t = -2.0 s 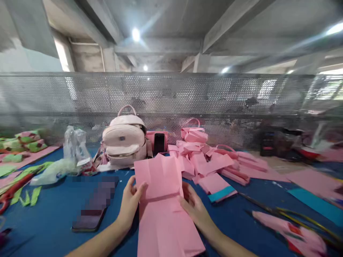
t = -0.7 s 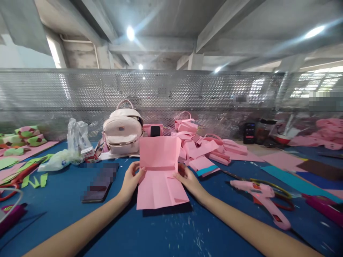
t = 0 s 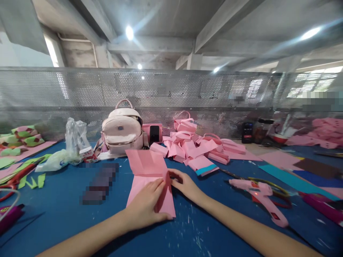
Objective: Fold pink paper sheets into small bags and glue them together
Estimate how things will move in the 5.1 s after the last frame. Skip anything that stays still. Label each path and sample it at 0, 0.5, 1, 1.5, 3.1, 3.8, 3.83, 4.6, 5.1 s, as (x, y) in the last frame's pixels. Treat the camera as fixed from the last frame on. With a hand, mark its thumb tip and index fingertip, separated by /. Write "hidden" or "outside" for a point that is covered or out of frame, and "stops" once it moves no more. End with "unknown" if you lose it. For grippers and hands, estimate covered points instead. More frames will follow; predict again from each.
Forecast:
creased pink paper sheet: (150, 181) (150, 179) (145, 185) (146, 177) (156, 167) (152, 177) (152, 177) (164, 169) (171, 166)
right hand: (168, 179)/(164, 170) (171, 181)/(167, 174) (167, 183)/(168, 184) (164, 189)/(165, 187) (168, 181)/(170, 179) (165, 188)/(168, 189) (165, 188)/(168, 190) (169, 178)/(173, 191) (169, 176)/(166, 191)

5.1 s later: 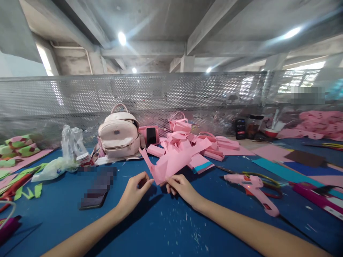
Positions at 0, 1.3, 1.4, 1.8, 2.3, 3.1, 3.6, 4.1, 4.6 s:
creased pink paper sheet: (166, 166) (162, 177) (161, 177) (166, 175) (165, 176) (162, 172) (157, 169) (153, 171) (151, 175)
left hand: (153, 178)/(149, 187) (155, 186)/(152, 194) (154, 187)/(155, 189) (148, 185)/(162, 176) (150, 182)/(156, 165) (153, 181)/(155, 164) (150, 176)/(159, 167) (153, 181)/(153, 182) (158, 190)/(161, 190)
right hand: (164, 175)/(163, 190) (165, 187)/(164, 187) (165, 187)/(164, 187) (167, 191)/(160, 193) (164, 191)/(160, 191) (165, 185)/(163, 183) (161, 176)/(156, 178) (161, 166)/(159, 165) (161, 188)/(167, 192)

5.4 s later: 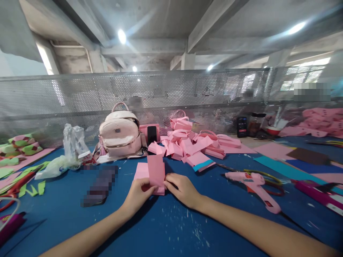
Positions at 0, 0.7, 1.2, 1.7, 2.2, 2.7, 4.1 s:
creased pink paper sheet: (152, 174) (151, 174) (156, 166) (155, 185) (160, 166) (160, 164) (173, 199)
left hand: (158, 186)/(159, 188) (158, 186)/(161, 187) (156, 178)/(158, 175) (141, 161)/(140, 157) (147, 171)/(146, 164) (139, 162)/(136, 157) (148, 173)/(152, 166)
right hand: (164, 181)/(167, 189) (164, 182)/(165, 183) (165, 175)/(168, 177) (171, 168)/(171, 169) (177, 160)/(175, 158) (180, 159)/(172, 161) (180, 168)/(177, 170)

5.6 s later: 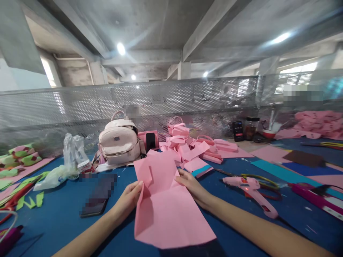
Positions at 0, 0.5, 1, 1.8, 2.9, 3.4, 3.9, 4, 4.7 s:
creased pink paper sheet: (166, 200) (151, 186) (150, 181) (155, 179) (176, 214) (161, 184) (165, 180) (165, 181) (170, 193)
right hand: (173, 175)/(171, 175) (172, 184)/(171, 184) (170, 190)/(170, 191) (169, 197)/(164, 198) (164, 181)/(166, 177) (188, 158)/(173, 168) unknown

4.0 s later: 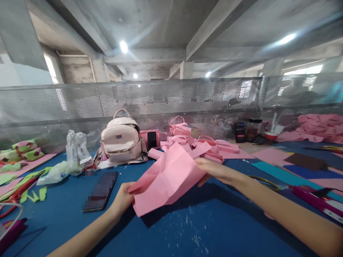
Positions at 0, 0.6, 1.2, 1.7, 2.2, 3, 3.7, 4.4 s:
creased pink paper sheet: (167, 180) (171, 192) (174, 197) (172, 201) (167, 207) (163, 207) (166, 207) (166, 210)
left hand: (146, 193)/(147, 191) (152, 191)/(154, 188) (134, 170)/(146, 174) (149, 170)/(146, 181) (153, 166)/(156, 167) (152, 167)/(150, 167) (155, 179)/(153, 173) (156, 178)/(155, 175)
right hand: (191, 169)/(186, 168) (166, 166)/(160, 166) (175, 166)/(179, 164) (174, 171)/(180, 168) (168, 183)/(170, 179) (165, 183)/(162, 175) (165, 185)/(166, 184) (159, 191)/(163, 181)

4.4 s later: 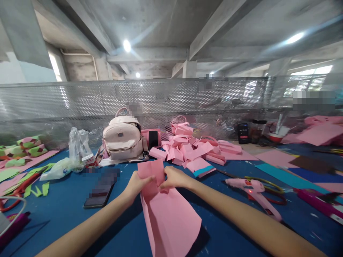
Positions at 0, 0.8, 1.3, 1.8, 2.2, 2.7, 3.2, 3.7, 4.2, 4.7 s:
creased pink paper sheet: (166, 208) (161, 209) (159, 208) (152, 201) (150, 198) (152, 196) (154, 197) (150, 194) (146, 163) (140, 179)
left hand: (157, 176)/(156, 174) (156, 174)/(155, 170) (156, 174)/(155, 170) (147, 165)/(145, 165) (145, 164)/(143, 162) (144, 162)/(142, 162) (146, 164)/(144, 163) (146, 167)/(142, 159) (145, 162)/(145, 159) (153, 180)/(148, 184)
right hand: (160, 190)/(164, 180) (156, 186)/(161, 182) (156, 183)/(163, 182) (158, 177)/(161, 179) (160, 174)/(160, 176) (159, 170)/(160, 174) (160, 170)/(158, 171) (157, 168)/(156, 168) (154, 167)/(154, 169) (148, 179)/(150, 176)

